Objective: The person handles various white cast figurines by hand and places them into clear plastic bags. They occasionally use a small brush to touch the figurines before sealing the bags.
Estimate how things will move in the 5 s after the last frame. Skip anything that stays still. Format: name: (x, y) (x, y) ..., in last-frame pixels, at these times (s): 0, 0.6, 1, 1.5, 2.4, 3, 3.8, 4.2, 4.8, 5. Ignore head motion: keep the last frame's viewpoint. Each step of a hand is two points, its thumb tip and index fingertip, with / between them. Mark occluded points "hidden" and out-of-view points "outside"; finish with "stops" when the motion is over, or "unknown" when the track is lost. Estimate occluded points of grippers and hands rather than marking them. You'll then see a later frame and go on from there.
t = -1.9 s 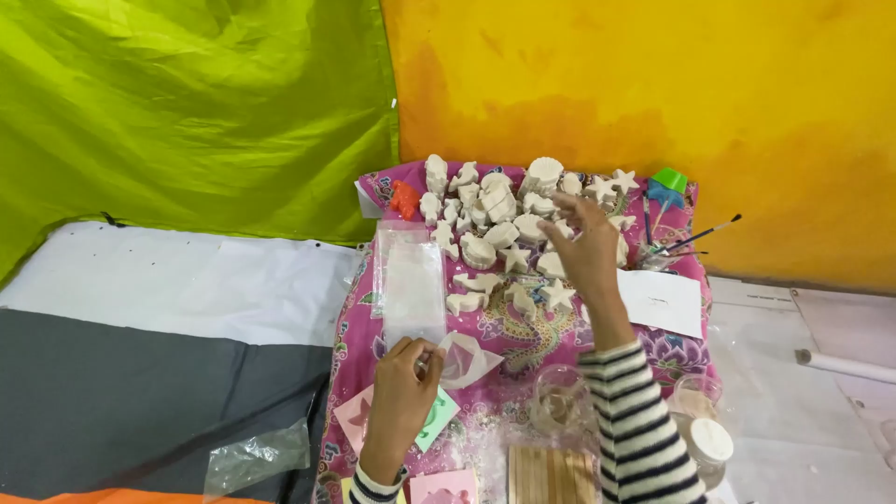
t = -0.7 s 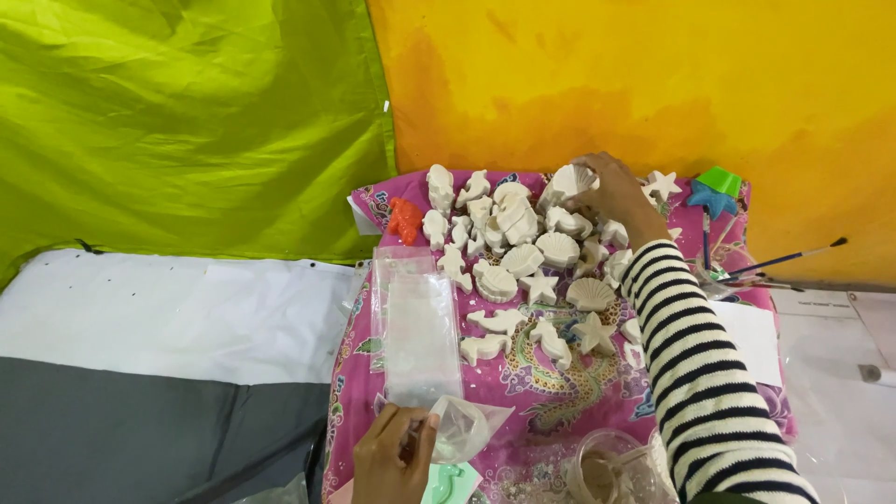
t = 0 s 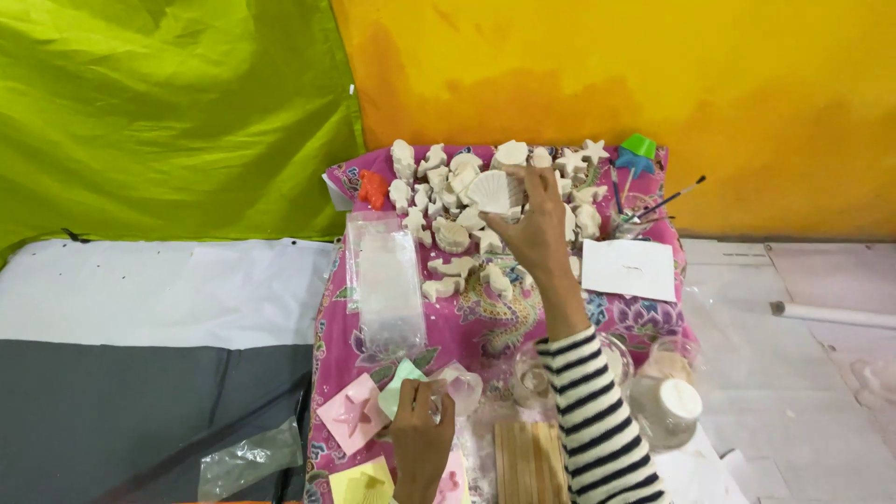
white cast seashell figurine: (493, 192) (506, 455) (518, 473) (541, 453) (517, 459) (523, 476) (525, 479) stops
clear plastic bag: (456, 388) (455, 412) stops
wooden craft stick: hidden outside outside outside (649, 484) outside (547, 489) (546, 481) (536, 485) (537, 500)
left hand: (443, 397)/(438, 384) (464, 461)/(465, 432) (498, 470)/(492, 440) (515, 476)/(498, 439) (483, 442)/(511, 429) (496, 465)/(516, 447) (507, 479)/(513, 444) (504, 484)/(511, 446) stops
right hand: (482, 217)/(502, 170) (502, 484)/(511, 427) outside/(526, 435) (536, 476)/(566, 428) (632, 481)/(655, 484) outside outside/(558, 498) outside/(553, 491) outside outside

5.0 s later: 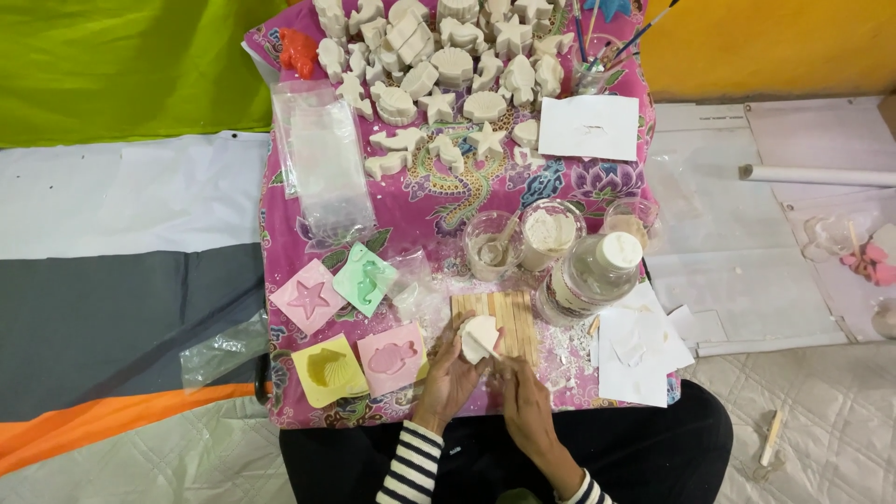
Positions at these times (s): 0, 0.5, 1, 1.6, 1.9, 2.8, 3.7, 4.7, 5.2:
white cast seashell figurine: (479, 339) (479, 338) (483, 338) (497, 331) (496, 333) (457, 310) (455, 319) stops
clear plastic bag: (416, 288) (416, 288) (416, 288) (416, 288) (416, 288) (433, 281) (430, 299) (445, 321) (450, 321)
wooden craft stick: (490, 350) (499, 339) (565, 342) (585, 364) stops
left hand: (459, 343)/(470, 310) (462, 342)/(470, 310) (483, 348)/(476, 310) (477, 335)/(478, 316) (484, 344)/(474, 320) (442, 311)/(435, 275) (439, 319)/(441, 319) (464, 342)/(467, 320) (467, 355)/(472, 351)
right hand: (504, 374)/(499, 361) (506, 363)/(500, 351) (574, 363)/(576, 346) (509, 353)/(512, 332) (514, 348)/(507, 333) (472, 324)/(467, 324) (471, 333)/(469, 312) (476, 335)/(483, 310) (494, 326)/(495, 324)

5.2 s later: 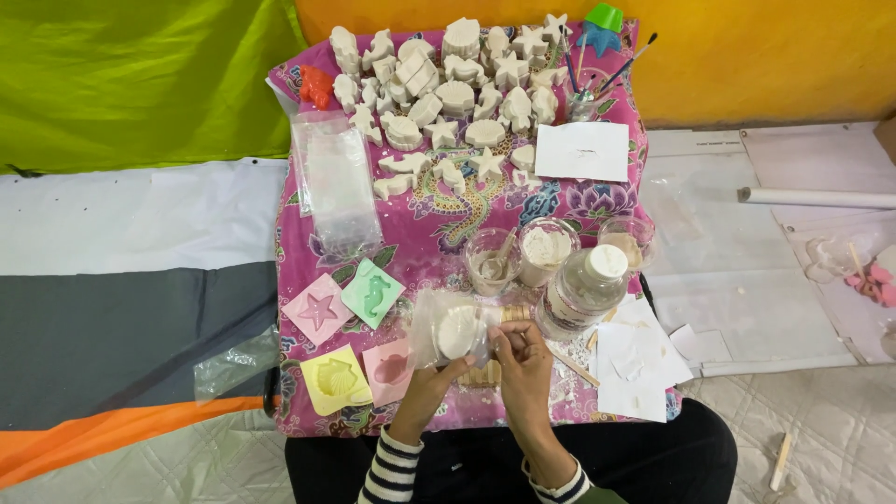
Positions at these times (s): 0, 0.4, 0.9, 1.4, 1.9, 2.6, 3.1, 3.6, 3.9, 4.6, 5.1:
white cast seashell figurine: (456, 332) (453, 332) (452, 329) (457, 335) (464, 340) (461, 334) (486, 352) (497, 343) (500, 346) (474, 329) (483, 320)
clear plastic bag: (451, 329) (455, 329) (460, 330) (465, 334) (471, 339) (464, 335) (486, 356) (494, 353) (498, 355) (477, 341) (483, 333)
left hand: (468, 363)/(473, 360) (470, 358)/(477, 358) (472, 349)/(464, 372) (475, 363)/(463, 345) (474, 372)/(476, 369) (460, 363)/(458, 329) (467, 376)/(473, 379) (473, 371)/(468, 371) (477, 377)/(466, 381) (463, 343)/(457, 353) (466, 343)/(455, 348)
right hand: (492, 333)/(494, 332) (485, 343)/(488, 338) (493, 344)/(497, 354) (491, 352)/(511, 344) (477, 370)/(521, 339) (488, 377)/(511, 352) (500, 349)/(491, 336) (500, 352)/(507, 327) (504, 354)/(515, 335) (489, 360)/(500, 323) (505, 330)/(502, 321)

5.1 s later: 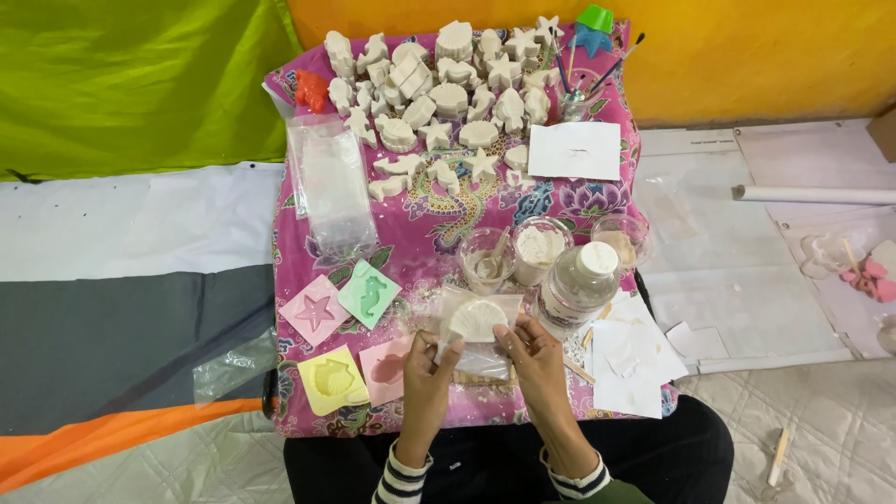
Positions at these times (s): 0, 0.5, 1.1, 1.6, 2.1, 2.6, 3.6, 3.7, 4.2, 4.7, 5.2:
white cast seashell figurine: (477, 321) (475, 330) (461, 328) (452, 324) (474, 221) (468, 213) (449, 239) (443, 256) (427, 296) (457, 313) (476, 323)
clear plastic bag: (477, 333) (475, 340) (464, 337) (456, 332) (478, 230) (472, 221) (453, 248) (448, 263) (441, 300) (477, 315) (495, 328)
thin blue paintbrush: hidden hidden hidden hidden hidden (599, 90) (681, 25) (712, 130) (572, 375) (545, 353) (538, 326)
left hand: (460, 343)/(450, 349) (458, 349)/(456, 322) (460, 337)/(459, 325) (451, 331)/(451, 322) (469, 225)/(455, 211) (465, 214)/(454, 198) (444, 246)/(449, 239) (439, 261)/(441, 250) (416, 308)/(436, 293) (452, 323)/(470, 307) (475, 335)/(481, 317)
right hand: (499, 330)/(496, 322) (497, 342)/(498, 330) (490, 347)/(492, 331) (499, 340)/(497, 317) (593, 193)/(594, 174) (588, 98)/(597, 70) (702, 8)/(714, 4) (758, 131)/(775, 129) (620, 406)/(630, 406) (578, 392)/(589, 387) (577, 370)/(581, 359)

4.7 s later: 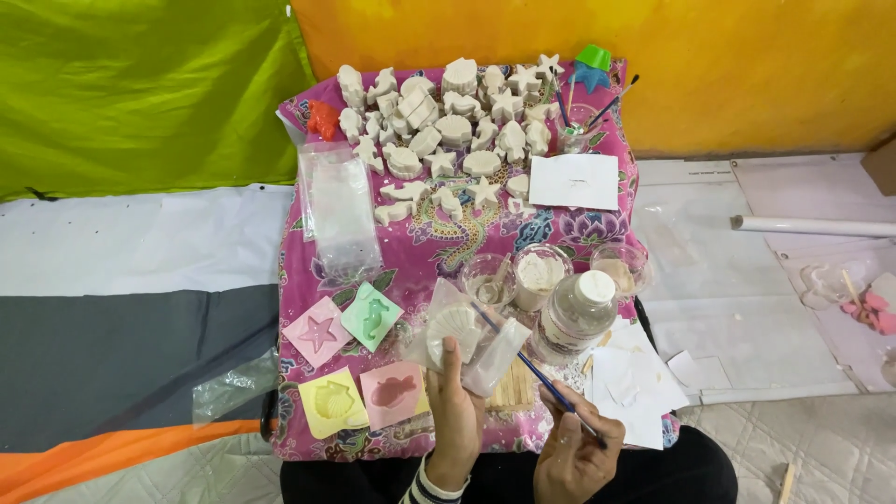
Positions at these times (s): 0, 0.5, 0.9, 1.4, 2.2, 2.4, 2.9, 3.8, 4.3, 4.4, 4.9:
white cast seashell figurine: (452, 335) (471, 346) (465, 358) (473, 362) (464, 357) (465, 351) (424, 308) (430, 304) (430, 308) (428, 305) (430, 352)
clear plastic bag: (472, 337) (489, 350) (481, 360) (486, 357) (475, 346) (474, 339) (437, 298) (440, 296) (440, 301) (438, 299) (443, 344)
thin blue paintbrush: (539, 377) (532, 349) (525, 349) (526, 336) (503, 318) (501, 311) (450, 270) (459, 271) (459, 274) (458, 271) (466, 312)
small green paint tube: (574, 136) (574, 136) (574, 136) (574, 136) (574, 136) (574, 136) (574, 136) hidden hidden hidden (582, 235)
left hand: (446, 345)/(466, 329) (470, 357)/(476, 339) (461, 370)/(491, 347) (449, 349)/(465, 334) (451, 335)/(463, 345) (444, 329)/(462, 337) (403, 293)/(422, 299) (409, 289)/(425, 296) (408, 293)/(423, 296) (406, 292)/(420, 298) (404, 336)/(425, 337)
right hand: (571, 417)/(582, 411) (571, 394)/(575, 383) (517, 386)/(524, 360) (513, 362)/(513, 347) (508, 369)/(507, 369) (507, 370)/(509, 355) (595, 118)/(598, 115) (567, 100)/(577, 114) (566, 101)/(570, 97) (562, 94)/(565, 84) (580, 243)/(583, 224)

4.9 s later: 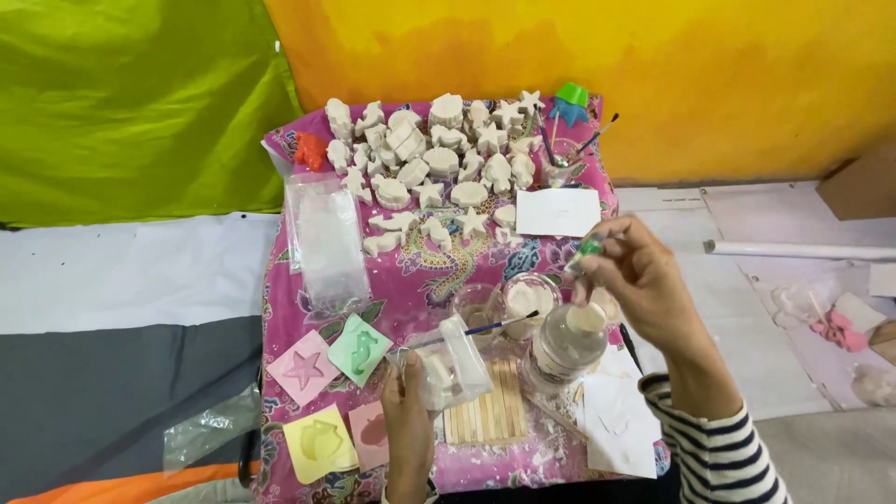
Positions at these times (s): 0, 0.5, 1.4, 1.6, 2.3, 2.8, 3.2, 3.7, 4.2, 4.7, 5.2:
white cast seashell figurine: (435, 374) (431, 402) (425, 408) (427, 407) (433, 406) (437, 407) (445, 408) (466, 410) (477, 416) (470, 411) (482, 385)
clear plastic bag: (448, 365) (445, 393) (438, 397) (440, 398) (445, 395) (451, 393) (458, 397) (468, 394) (468, 394) (473, 389) (481, 365)
thin blue paintbrush: (470, 332) (466, 355) (459, 359) (460, 360) (465, 361) (468, 359) (479, 363) (487, 355) (480, 352) (455, 346) (456, 330)
small green paint tube: (585, 253) (528, 364) (523, 381) (528, 375) (511, 385) (496, 375) (479, 382) (466, 373) (473, 375) (459, 376) (464, 374)
left hand: (409, 358)/(428, 359) (411, 386)/(425, 379) (404, 391)/(424, 399) (406, 391)/(425, 396) (411, 391)/(424, 381) (419, 396)/(430, 383) (431, 400)/(441, 386) (451, 402)/(454, 385) (461, 390)/(461, 370) (444, 388)/(444, 375) (459, 375)/(444, 354)
right hand: (588, 262)/(591, 243) (531, 348)/(518, 345) (537, 370)/(510, 358) (530, 384)/(516, 350) (520, 377)/(505, 358) (498, 382)/(498, 362) (494, 388)/(493, 376) (493, 376)/(485, 366) (489, 373)/(484, 365) (501, 374)/(501, 354) (510, 347)/(496, 337)

